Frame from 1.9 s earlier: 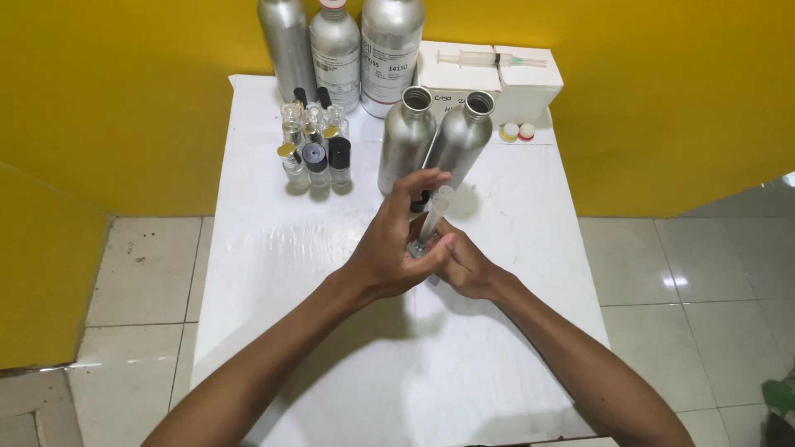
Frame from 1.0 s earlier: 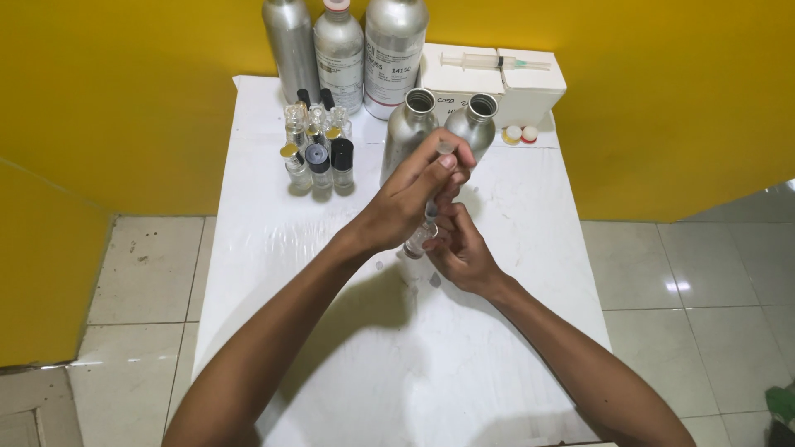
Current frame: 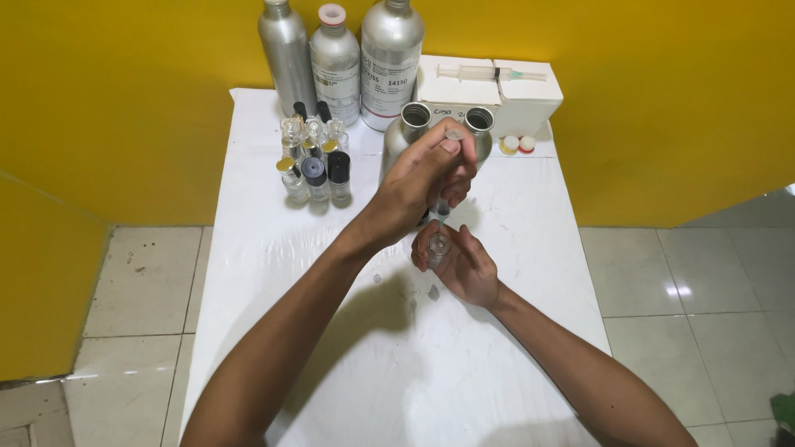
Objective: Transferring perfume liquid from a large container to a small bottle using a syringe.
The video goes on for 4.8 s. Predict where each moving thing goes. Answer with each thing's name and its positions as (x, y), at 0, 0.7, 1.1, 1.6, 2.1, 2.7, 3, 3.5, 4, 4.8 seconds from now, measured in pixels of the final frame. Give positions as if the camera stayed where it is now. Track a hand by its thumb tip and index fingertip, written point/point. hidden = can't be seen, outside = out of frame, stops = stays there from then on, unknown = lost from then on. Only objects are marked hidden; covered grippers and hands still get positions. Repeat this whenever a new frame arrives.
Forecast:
clear plastic syringe: (446, 174) (415, 29) (417, 44) (490, 44) (503, 70) (499, 70) (492, 71) (507, 60) (502, 57) (357, 63)
left hand: (454, 142)/(481, 154) outside (421, 12)/(442, 11) (500, 12)/(519, 28) (517, 47)/(528, 69) (514, 52)/(547, 30) (502, 51)/(544, 36) (520, 33)/(553, 55) (511, 30)/(545, 49) (330, 39)/(380, 66)
right hand: (470, 223)/(420, 242) (457, 227)/(422, 248) (454, 226)/(421, 245) (451, 227)/(421, 248) (450, 226)/(423, 251) (449, 226)/(420, 253) (449, 228)/(420, 253) (446, 230)/(420, 254) (445, 231)/(419, 253) (444, 225)/(416, 247)

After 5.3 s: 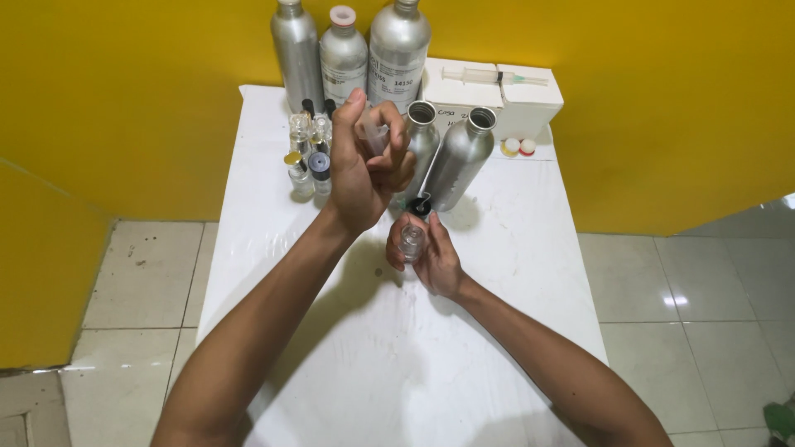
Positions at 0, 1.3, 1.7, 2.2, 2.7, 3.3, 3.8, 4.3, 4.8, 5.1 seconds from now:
clear plastic syringe: (383, 149) (401, 165) (419, 159) (416, 154) (406, 153) (396, 153) (390, 102) (414, 8) (426, 6) (433, 39)
left hand: (352, 92)/(393, 141) (409, 117)/(413, 141) (421, 130)/(442, 144) (421, 115)/(446, 120) (394, 116)/(425, 162) (387, 116)/(417, 161) (370, 61)/(418, 95) outside outside outside/(474, 11)
right hand: (437, 213)/(395, 240) (438, 209)/(389, 235) (440, 207)/(391, 230) (438, 210)/(388, 228) (433, 204)/(398, 234) (423, 208)/(390, 235) (425, 206)/(391, 233) (427, 204)/(392, 230) (423, 204)/(389, 232) (421, 207)/(388, 233)

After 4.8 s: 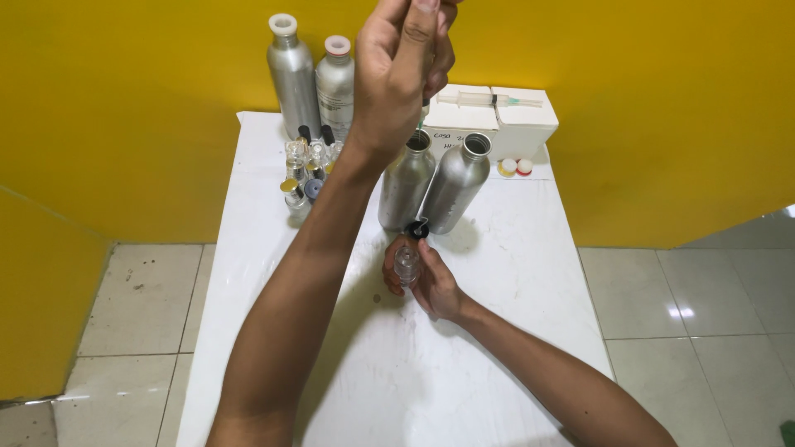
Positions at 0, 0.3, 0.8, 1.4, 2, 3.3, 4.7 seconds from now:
clear plastic syringe: (422, 62) (430, 88) (422, 111) (417, 119) (418, 113) (416, 108) (414, 104)
left hand: (432, 5)/(457, 15) (438, 49)/(470, 60) (424, 80)/(452, 82) (421, 94)/(446, 102) (421, 88)/(441, 95) (419, 82)/(439, 87) (415, 72)/(431, 89)

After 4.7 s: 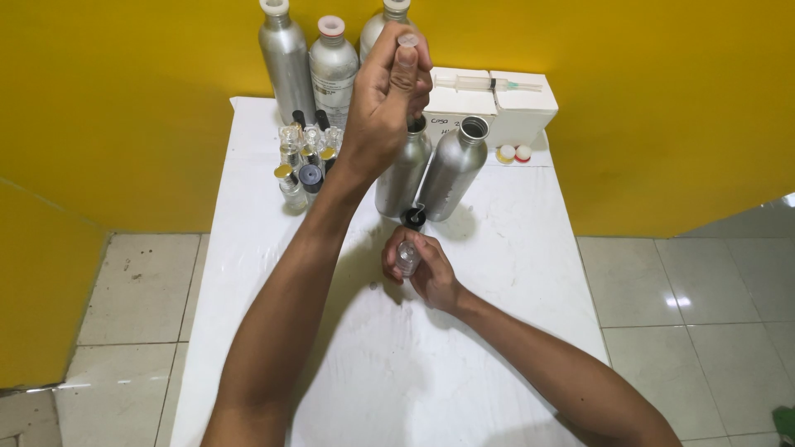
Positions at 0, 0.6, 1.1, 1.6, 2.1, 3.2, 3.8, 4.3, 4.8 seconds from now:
clear plastic syringe: (411, 84) (411, 79) (409, 73) (423, 63) (389, 109) (383, 171) (375, 169) (382, 174) (388, 181)
small clear glass bottle: (407, 258) (504, 408) (466, 333) (445, 291) (431, 265) (418, 261) (405, 254) stops
left hand: (412, 50)/(429, 70) (415, 48)/(433, 62) (413, 39)/(427, 39) (439, 48)/(460, 39) (403, 107)/(458, 62) (351, 105)/(373, 177) (366, 107)/(379, 143) (377, 116)/(381, 140) (387, 121)/(378, 156)
right hand: (415, 239)/(390, 262) (505, 442)/(451, 425) unknown

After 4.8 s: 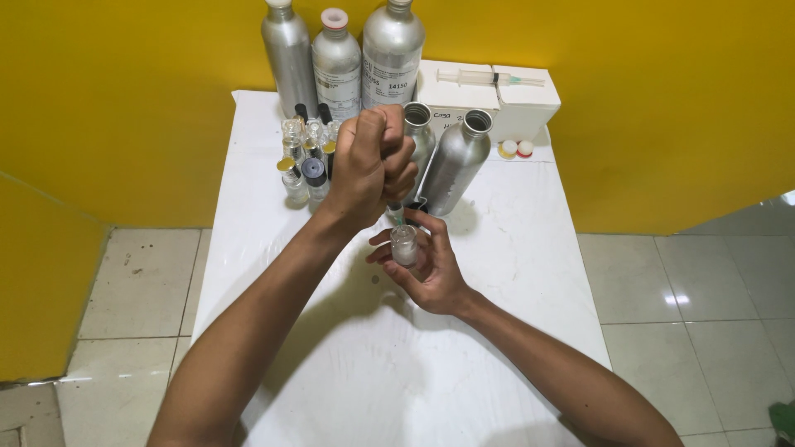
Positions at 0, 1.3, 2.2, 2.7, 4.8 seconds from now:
clear plastic syringe: (389, 171) (452, 237) (406, 218) (409, 227) (419, 243)
small clear glass bottle: (404, 246) hidden (429, 249) (428, 254) hidden
left hand: (388, 111)/(378, 147) (475, 244)/(484, 216) (434, 210)/(436, 221) (438, 224)/(440, 233) (431, 244)/(430, 246)
right hand: (389, 266)/(407, 207) (402, 248)/(412, 213) (401, 254)/(409, 233) (400, 259)/(411, 238) unknown

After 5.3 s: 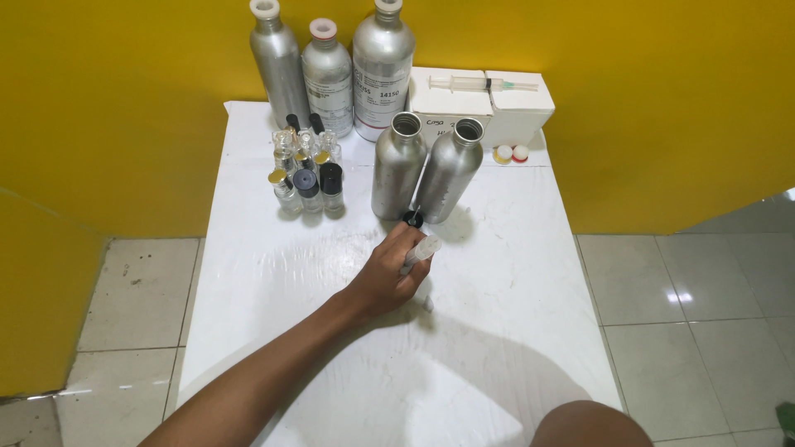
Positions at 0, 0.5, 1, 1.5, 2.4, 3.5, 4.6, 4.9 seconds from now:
clear plastic syringe: (420, 255) (421, 250) (415, 255) (469, 193) (435, 84) (415, 84) stops
left hand: (428, 252)/(426, 255) (431, 255)/(432, 254) (433, 266)/(426, 262) (429, 268)/(428, 262) (430, 276)/(426, 270) stops

